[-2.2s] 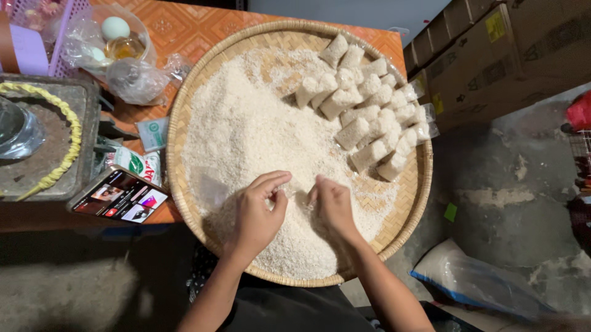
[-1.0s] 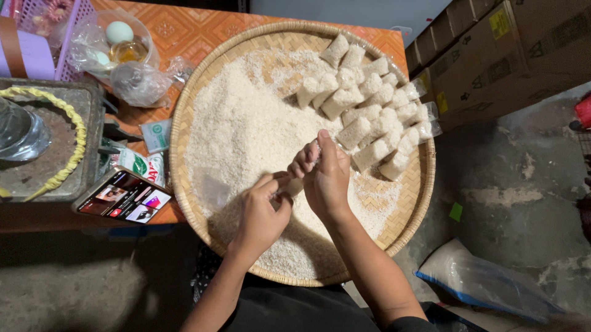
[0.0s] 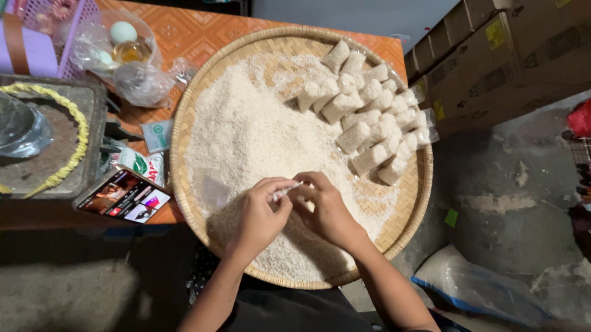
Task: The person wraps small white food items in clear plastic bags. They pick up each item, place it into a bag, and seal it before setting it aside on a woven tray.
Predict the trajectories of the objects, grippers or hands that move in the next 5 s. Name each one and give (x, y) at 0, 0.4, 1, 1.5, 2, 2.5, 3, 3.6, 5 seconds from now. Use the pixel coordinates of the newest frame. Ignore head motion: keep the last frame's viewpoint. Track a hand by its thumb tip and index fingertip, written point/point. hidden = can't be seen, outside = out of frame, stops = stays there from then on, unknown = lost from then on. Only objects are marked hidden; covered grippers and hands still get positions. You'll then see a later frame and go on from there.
small clear plastic bag of rice: (284, 193) (302, 187) (310, 189) (299, 187) (290, 191) (293, 194) (272, 186) (285, 190) (279, 191)
left hand: (287, 198)/(294, 186) (288, 191)/(297, 180) (293, 208)/(301, 191) (262, 175)/(294, 173) (312, 195)/(308, 177) (308, 198)/(302, 187) (294, 190)/(288, 187) (300, 196)/(295, 188) (297, 196)/(295, 189)
right hand: (289, 201)/(286, 194) (317, 188)/(315, 183) (322, 183)/(320, 180) (310, 188)/(308, 183) (297, 194)/(292, 185) (304, 190)/(301, 176) (293, 191)/(296, 201) (325, 119)/(331, 157) (283, 204)/(279, 189)

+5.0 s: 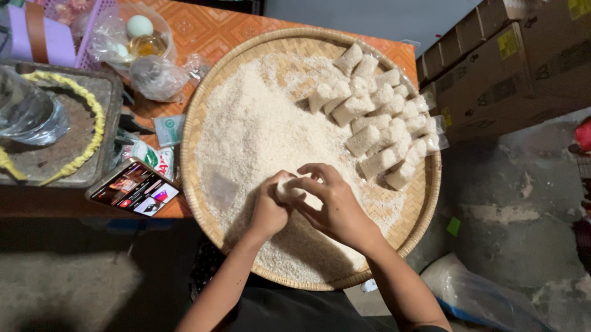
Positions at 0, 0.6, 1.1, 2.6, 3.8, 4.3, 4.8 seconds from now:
small clear plastic bag of rice: (286, 189) (317, 188) (388, 183) stops
left hand: (303, 195)/(301, 188) (302, 203)/(304, 168) (282, 209)/(284, 193) (226, 199)/(220, 193) (285, 184)/(289, 186) (299, 193)/(295, 192) (284, 201)/(289, 200)
right hand: (290, 202)/(287, 188) (334, 183)/(331, 183) (399, 175)/(403, 174) (154, 178)/(150, 162) (308, 177)/(309, 176) (311, 196)/(314, 188) (300, 201)/(297, 201)

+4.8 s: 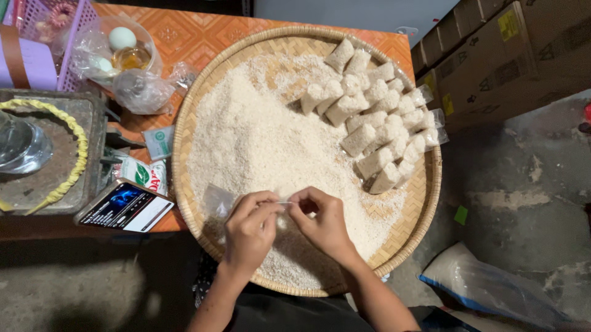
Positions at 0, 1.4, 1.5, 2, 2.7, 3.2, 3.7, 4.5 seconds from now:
small clear plastic bag of rice: (284, 207) (284, 188) (286, 188) (283, 189) (282, 192) (286, 200) (276, 216) (284, 207)
left hand: (275, 206)/(280, 205) (282, 198)/(284, 187) (282, 199)/(283, 188) (283, 199)/(287, 189) (281, 199)/(283, 185) (281, 204)/(287, 202) (274, 214)/(282, 203) (281, 207)/(288, 192)
right hand: (292, 205)/(288, 206) (332, 136)/(325, 164) (329, 134)/(321, 166) (323, 138)/(316, 167) (288, 171)/(278, 181) (289, 209)/(290, 202) (308, 218)/(299, 212) (333, 154)/(333, 180)

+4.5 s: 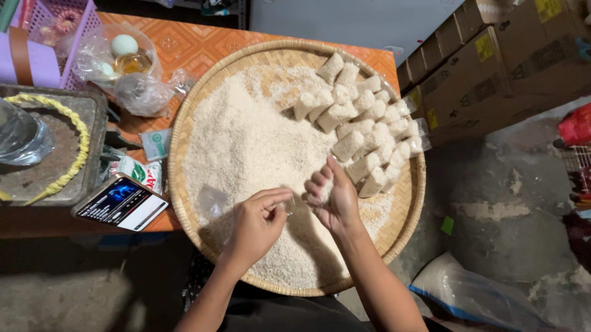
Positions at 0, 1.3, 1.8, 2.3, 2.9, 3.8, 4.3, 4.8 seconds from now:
small clear plastic bag of rice: (285, 206) (284, 202) (280, 205) (283, 203) (299, 194) (348, 159) (348, 155) (348, 155)
stack of empty clear plastic bags: (212, 201) (212, 201) (212, 201) (212, 201) (212, 201) (212, 201) (209, 195) (290, 212)
left hand: (282, 206)/(289, 192) (290, 205)/(289, 202) (280, 208)/(287, 189) (281, 211)/(289, 195) (291, 211)/(295, 192) (277, 213)/(282, 213) (213, 208)/(217, 197) (276, 215)/(274, 216)
right hand: (332, 155)/(331, 180) (305, 154)/(300, 185) (298, 208)/(289, 204) (292, 219)/(287, 210) (309, 187)/(312, 190) (354, 147)/(357, 147) (324, 165)/(323, 160) (285, 221)/(286, 201)

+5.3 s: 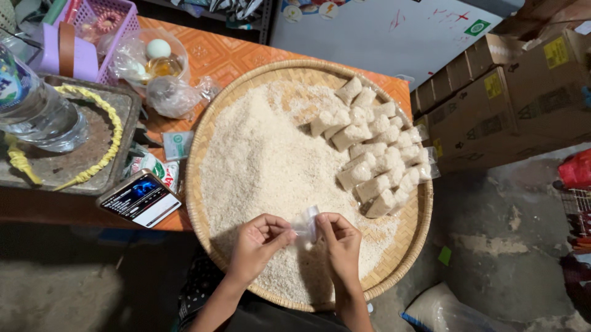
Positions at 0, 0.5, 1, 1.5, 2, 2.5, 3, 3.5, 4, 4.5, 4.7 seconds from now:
small clear plastic bag of rice: (298, 231) (291, 236) (281, 211) (309, 228) (311, 231) (278, 213) (288, 210) (294, 202) (294, 202) (291, 206) (288, 204)
stack of empty clear plastic bags: (310, 224) (299, 237) (374, 221) (365, 226) stops
left hand: (292, 236)/(290, 229) (294, 239)/(286, 239) (275, 224)/(269, 223) (307, 222)/(302, 213) (303, 226)/(311, 222) (279, 208)/(285, 198) (285, 206)/(291, 196) (291, 213)/(294, 206) (291, 212)/(293, 205) (291, 212)/(292, 205) (284, 206)/(289, 194)
right hand: (320, 218)/(315, 219) (304, 232)/(303, 220) (368, 225)/(374, 212) (309, 233)/(315, 219) (320, 225)/(321, 221) (299, 231)/(297, 227) (361, 171)/(351, 193) (333, 150)/(323, 179) (331, 152)/(319, 179) (300, 180)/(286, 200) (309, 203)/(298, 197)

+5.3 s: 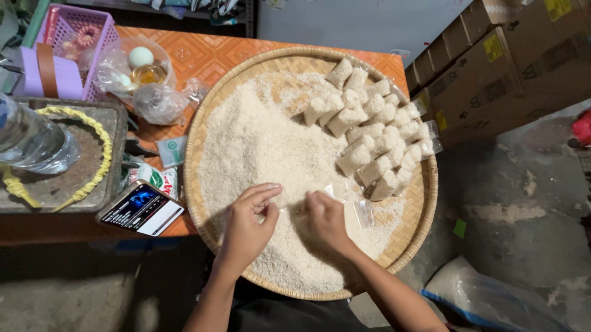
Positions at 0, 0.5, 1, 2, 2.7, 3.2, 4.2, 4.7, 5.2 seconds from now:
small clear plastic bag of rice: (275, 205) (285, 198) (289, 199) (272, 207) (273, 208) (276, 211) (281, 201) (274, 203) (285, 193)
left hand: (274, 204)/(280, 188) (284, 209)/(288, 195) (287, 208)/(288, 195) (271, 203)/(275, 187) (276, 209)/(281, 190) (270, 209)/(276, 202) (279, 210)/(281, 198) (275, 207)/(282, 187) (277, 204)/(283, 186)
right hand: (308, 194)/(304, 211) (319, 139)/(319, 167) (314, 142)/(311, 172) (294, 218)/(294, 214) (286, 220)/(279, 203) (287, 223)/(291, 222) (298, 141)/(295, 178) (289, 213)/(281, 202) (301, 192)/(293, 198)

